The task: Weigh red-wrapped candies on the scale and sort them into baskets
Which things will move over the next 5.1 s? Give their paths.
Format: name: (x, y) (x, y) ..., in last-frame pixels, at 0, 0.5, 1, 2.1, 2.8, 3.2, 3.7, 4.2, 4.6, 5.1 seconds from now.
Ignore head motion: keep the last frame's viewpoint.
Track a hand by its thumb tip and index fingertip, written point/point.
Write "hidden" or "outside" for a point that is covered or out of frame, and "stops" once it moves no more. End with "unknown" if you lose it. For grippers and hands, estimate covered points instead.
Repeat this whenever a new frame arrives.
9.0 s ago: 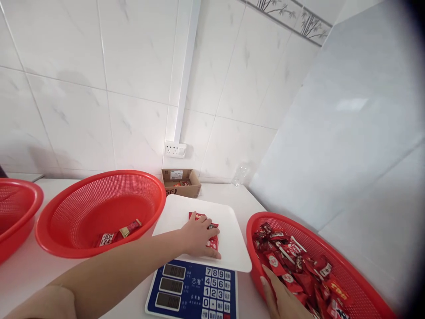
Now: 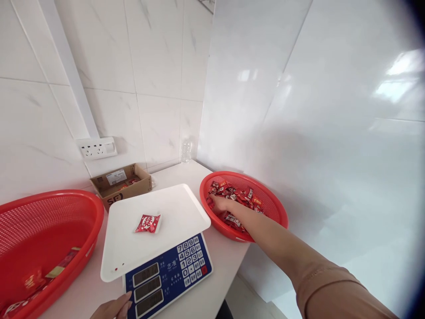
dark red candy packet with white lettering: hidden hidden hidden hidden (125, 264) (151, 251) (170, 238) stops
red candy packet with round logo: hidden hidden hidden hidden (149, 273) (161, 285) (143, 285) (153, 270) (143, 251) (142, 249)
small dark red candy: hidden hidden hidden hidden hidden hidden hidden hidden (99, 281) (109, 280)
dark red candy packet with white label: hidden hidden hidden hidden hidden hidden outside (127, 309) outside outside
right hand: (208, 209)/(208, 206) (209, 205)/(209, 201) (208, 208)/(210, 195) (165, 269)/(154, 254) (169, 231)/(166, 218) (162, 242)/(157, 245) (177, 227)/(180, 234) (154, 271)/(152, 269) (159, 245)/(148, 243) (154, 228)/(149, 226)

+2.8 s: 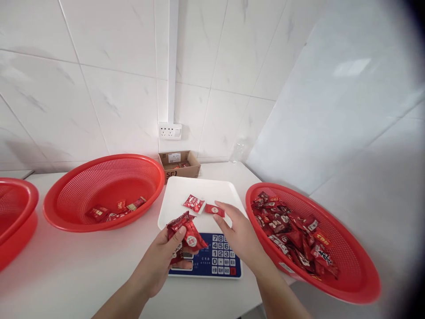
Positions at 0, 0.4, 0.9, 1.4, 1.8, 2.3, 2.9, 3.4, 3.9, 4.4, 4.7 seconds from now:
dark red candy packet with white lettering: (177, 222) (198, 222) (210, 222) (210, 218) stops
red candy packet with round logo: (193, 238) (201, 253) (187, 244) (195, 238) (188, 220) stops
small dark red candy: hidden hidden hidden hidden (158, 224) (164, 227) (186, 226) (197, 210) (200, 206) stops
dark red candy packet with white label: hidden hidden (172, 258) (174, 253) (150, 244) (154, 246) (170, 249) (169, 248) (193, 264) (279, 246) (289, 241)
left hand: (186, 224)/(190, 227) (198, 234)/(203, 238) (183, 230)/(188, 234) (178, 227)/(180, 224) (152, 218)/(154, 217) (157, 221)/(160, 220) (180, 235)/(178, 227) (177, 249)/(177, 237) (204, 267)/(196, 256) (203, 219)/(206, 213) (211, 216)/(207, 196)
right hand: (215, 215)/(212, 203) (210, 220)/(203, 220) (219, 215)/(220, 222) (198, 239)/(196, 237) (201, 222)/(192, 216) (199, 206)/(194, 203) (199, 227)/(192, 223) (206, 219)/(200, 209) (198, 264)/(193, 251) (289, 245)/(286, 235) (300, 243)/(299, 234)

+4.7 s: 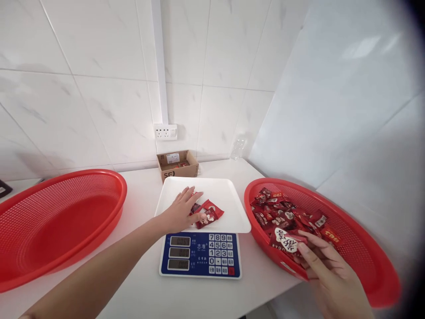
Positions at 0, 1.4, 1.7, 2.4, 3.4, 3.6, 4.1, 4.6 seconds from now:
dark red candy packet with white label: (288, 240) (286, 238) (282, 237) (261, 227) (181, 205) stops
right hand: (298, 241)/(298, 232) (296, 238)/(300, 230) (293, 239)/(296, 229) (270, 228)/(275, 217) (266, 233)/(264, 222) (267, 237)/(264, 227) (267, 240)/(264, 232) (267, 243)/(267, 231)

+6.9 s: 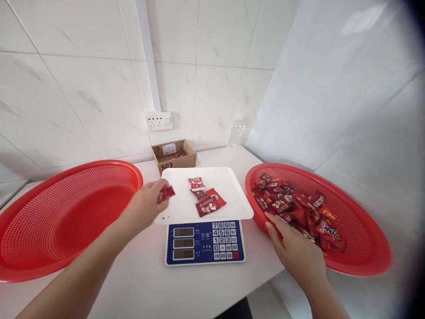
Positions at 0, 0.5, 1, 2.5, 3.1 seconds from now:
red candy packet with round logo: (215, 196) (215, 196) (215, 196) (217, 198) (221, 204)
dark red candy packet with white lettering: (208, 206) (208, 206) (208, 206) (209, 206) (218, 206)
red candy packet with round logo: (167, 191) (105, 209) stops
dark red candy packet with white label: (162, 195) (90, 229) stops
left hand: (166, 196)/(167, 192) (170, 196)/(182, 186) (197, 191)/(197, 184) (217, 205)/(212, 194) (211, 209)/(214, 203)

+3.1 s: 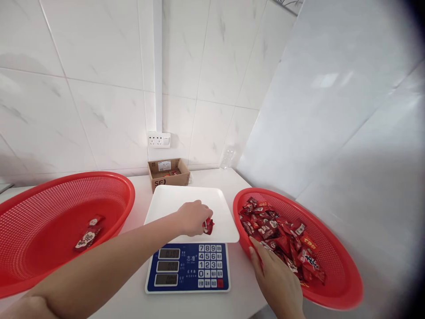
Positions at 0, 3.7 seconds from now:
left hand: (200, 230)/(203, 224) (158, 237)/(167, 224)

